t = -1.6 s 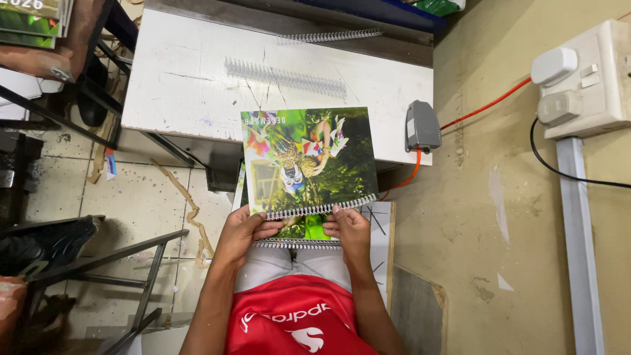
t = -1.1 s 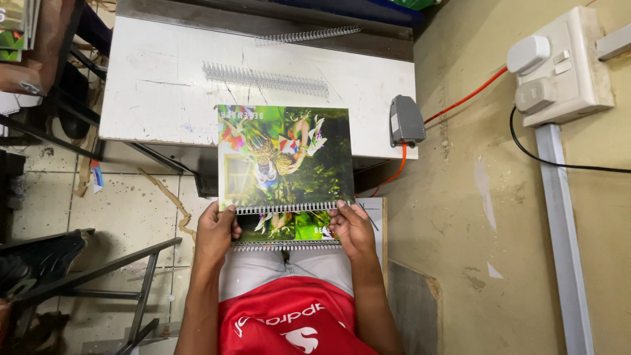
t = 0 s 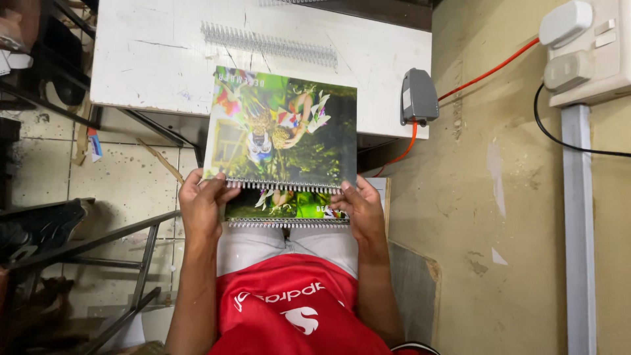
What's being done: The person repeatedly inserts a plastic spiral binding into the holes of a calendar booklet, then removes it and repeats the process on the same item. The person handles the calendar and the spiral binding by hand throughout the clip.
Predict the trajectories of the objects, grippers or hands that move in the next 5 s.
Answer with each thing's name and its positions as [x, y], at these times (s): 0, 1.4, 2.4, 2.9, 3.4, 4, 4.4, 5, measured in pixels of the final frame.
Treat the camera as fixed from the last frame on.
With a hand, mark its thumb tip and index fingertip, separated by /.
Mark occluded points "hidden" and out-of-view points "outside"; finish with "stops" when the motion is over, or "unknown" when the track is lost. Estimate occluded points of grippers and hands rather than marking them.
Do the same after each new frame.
colourful calendar booklet: [283, 130] [280, 172] [294, 197] stops
colourful calendar booklet: hidden hidden outside [229, 196] [245, 215] [237, 229] [282, 237] [285, 219]
white spiral binding: [284, 186] [284, 218] stops
left hand: [219, 177]/[214, 174] [207, 202]/[219, 194] [54, 14]/[48, 3] [210, 282]/[229, 247] [193, 217]/[191, 203] [196, 221]/[200, 215] [244, 211]/[254, 199] [234, 197]/[248, 202]
right hand: [346, 186]/[342, 179] [340, 218]/[335, 215] [319, 206]/[307, 205] [257, 155]/[245, 149] [293, 193]/[286, 186] [291, 203]/[282, 213] [335, 245]/[336, 259] [549, 260]/[528, 253]

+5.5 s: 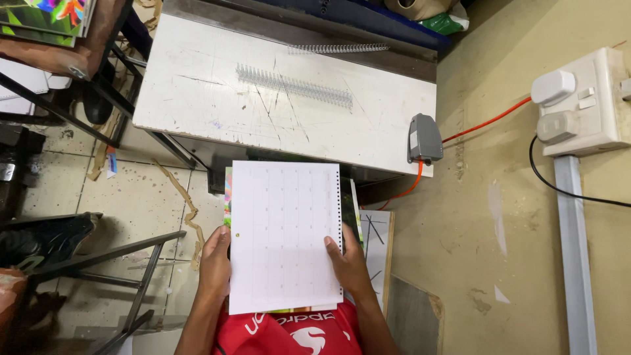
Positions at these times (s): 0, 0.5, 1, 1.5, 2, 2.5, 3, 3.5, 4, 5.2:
colourful calendar booklet: [286, 237] [280, 231] [298, 249] [314, 126] [315, 141] [304, 135] [286, 175] [289, 167] [294, 174] [296, 171]
white spiral binding: [339, 47] [339, 47] [339, 47] [339, 47] [339, 47] [339, 47] [340, 51] [404, 151] [308, 221] [312, 216]
left hand: [225, 230]/[228, 224] [155, 217]/[219, 182] [241, 256]/[244, 221] [271, 128]/[256, 113] [255, 152]/[248, 143] [250, 168]/[248, 157] [241, 203]/[239, 188] [242, 210]/[245, 201] [242, 223]/[248, 220] [258, 225]/[260, 225]
right hand: [327, 238]/[329, 219] [334, 247]/[335, 229] [359, 206]/[355, 179] [356, 143]/[365, 135] [357, 155]/[364, 143] [354, 173]/[360, 159] [368, 70]/[358, 47] [371, 161]/[373, 152] [280, 228]/[282, 222] [307, 213]/[307, 223]

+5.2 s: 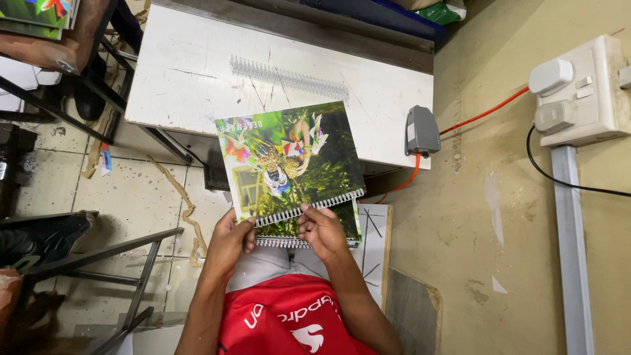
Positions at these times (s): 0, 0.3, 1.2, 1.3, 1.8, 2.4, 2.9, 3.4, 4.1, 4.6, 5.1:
colourful calendar booklet: [291, 163] [291, 157] [299, 156] [291, 167] [330, 252] [336, 203] [328, 220] stops
colourful calendar booklet: hidden hidden hidden hidden hidden hidden outside outside [247, 223] [253, 237] [255, 242]
white spiral binding: [308, 208] [288, 206] [270, 205] [247, 216] [243, 245] [313, 168] [322, 171] stops
left hand: [253, 218]/[255, 218] [230, 208]/[234, 211] [221, 195]/[218, 198] [224, 207]/[214, 209] [249, 221]/[244, 203] [217, 204]/[223, 182] [84, 31]/outside [51, 30]/[47, 48] [197, 221]/[200, 219] [208, 233]/[204, 220] [218, 235]/[216, 222]
right hand: [303, 205]/[303, 215] [336, 199]/[338, 207] [324, 210]/[320, 215] [293, 241]/[291, 245] [357, 222]/[342, 229] [334, 244]/[335, 245] [323, 253]/[311, 257] [283, 215]/[267, 219] [298, 217]/[287, 213] [305, 214]/[279, 219] [302, 240]/[264, 222]

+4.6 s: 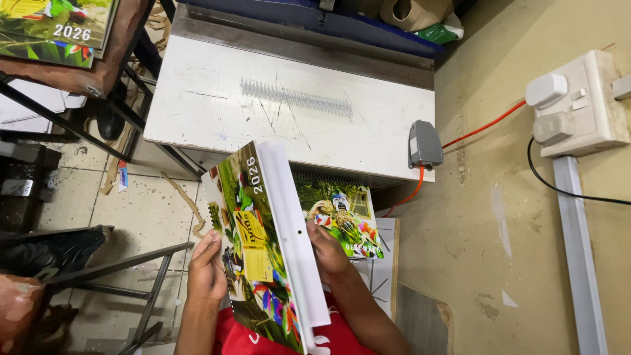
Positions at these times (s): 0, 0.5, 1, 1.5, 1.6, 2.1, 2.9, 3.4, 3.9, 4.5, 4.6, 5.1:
colourful calendar booklet: [261, 247] [263, 251] [266, 252] [273, 263] [273, 263] [270, 264] [278, 254] [246, 238] [291, 244] [310, 157] [320, 126] [316, 117]
left hand: [219, 242]/[214, 230] [228, 244]/[226, 232] [232, 245]/[229, 234] [242, 249]/[240, 235] [242, 250]/[239, 236] [240, 251]/[238, 237] [231, 252]/[223, 240] [234, 240]/[236, 232] [245, 230]/[251, 221] [189, 122]/[236, 146] [245, 113]/[247, 94] [268, 120]/[267, 101]
right hand: [311, 223]/[286, 229] [307, 247]/[272, 230] [309, 245]/[302, 220] [318, 218]/[317, 167] [320, 212]/[319, 169] [323, 211]/[317, 172] [313, 256]/[312, 269] [356, 230]/[358, 228] [348, 236]/[344, 200] [370, 158]/[376, 151] [384, 149]/[390, 144] [368, 145]/[372, 135]

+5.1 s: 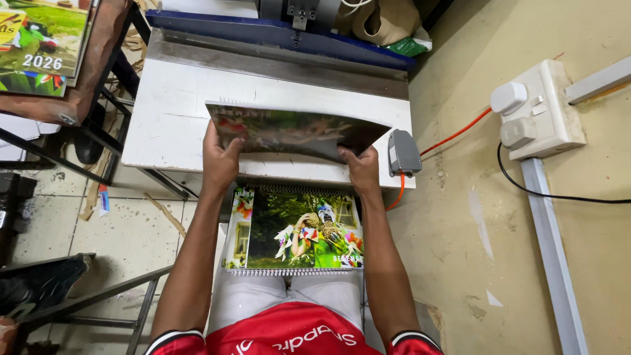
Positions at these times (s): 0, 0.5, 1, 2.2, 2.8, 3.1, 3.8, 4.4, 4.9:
colourful calendar booklet: [294, 133] [288, 148] [277, 191] [280, 188] [288, 183] stops
white spiral binding: hidden hidden [260, 105] [271, 103] [297, 218] [304, 216] [308, 217] [307, 225] [296, 225]
bunch of white spiral bindings: hidden hidden [263, 106] [292, 73] stops
left hand: [245, 140]/[243, 122] [247, 186]/[241, 177] [239, 216]/[237, 207] [244, 214]/[243, 205] [243, 228]/[253, 233] [244, 230]/[252, 234] [257, 237]/[261, 234] [254, 233]/[257, 235] [241, 224]/[243, 227]
right hand: [347, 157]/[351, 147] [339, 175]/[346, 159] [279, 115]/[269, 106] [300, 114]/[295, 109] [297, 215]/[306, 211] [301, 213]/[311, 213] [301, 219]/[305, 215] [308, 223]/[310, 230] [347, 217]/[348, 221]

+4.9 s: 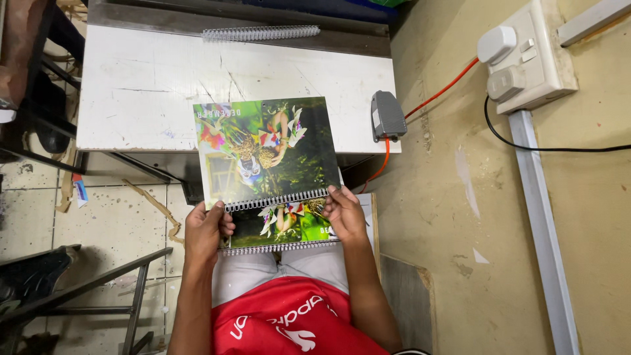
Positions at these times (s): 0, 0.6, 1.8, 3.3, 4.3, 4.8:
colourful calendar booklet: [266, 153] [266, 152] [273, 206] [297, 199] stops
colourful calendar booklet: hidden hidden hidden [44, 93] [251, 237] [254, 252]
white spiral binding: [276, 200] [272, 203] [284, 246] [265, 253] hidden hidden
left hand: [220, 204]/[222, 206] [217, 198]/[216, 190] [230, 245]/[216, 232] [63, 173]/[86, 160] [199, 231]/[201, 220] [214, 242]/[223, 227]
right hand: [331, 188]/[333, 192] [322, 185]/[320, 185] [343, 205]/[356, 200] [307, 169]/[271, 174] [299, 216]/[284, 207] [294, 230]/[296, 245]

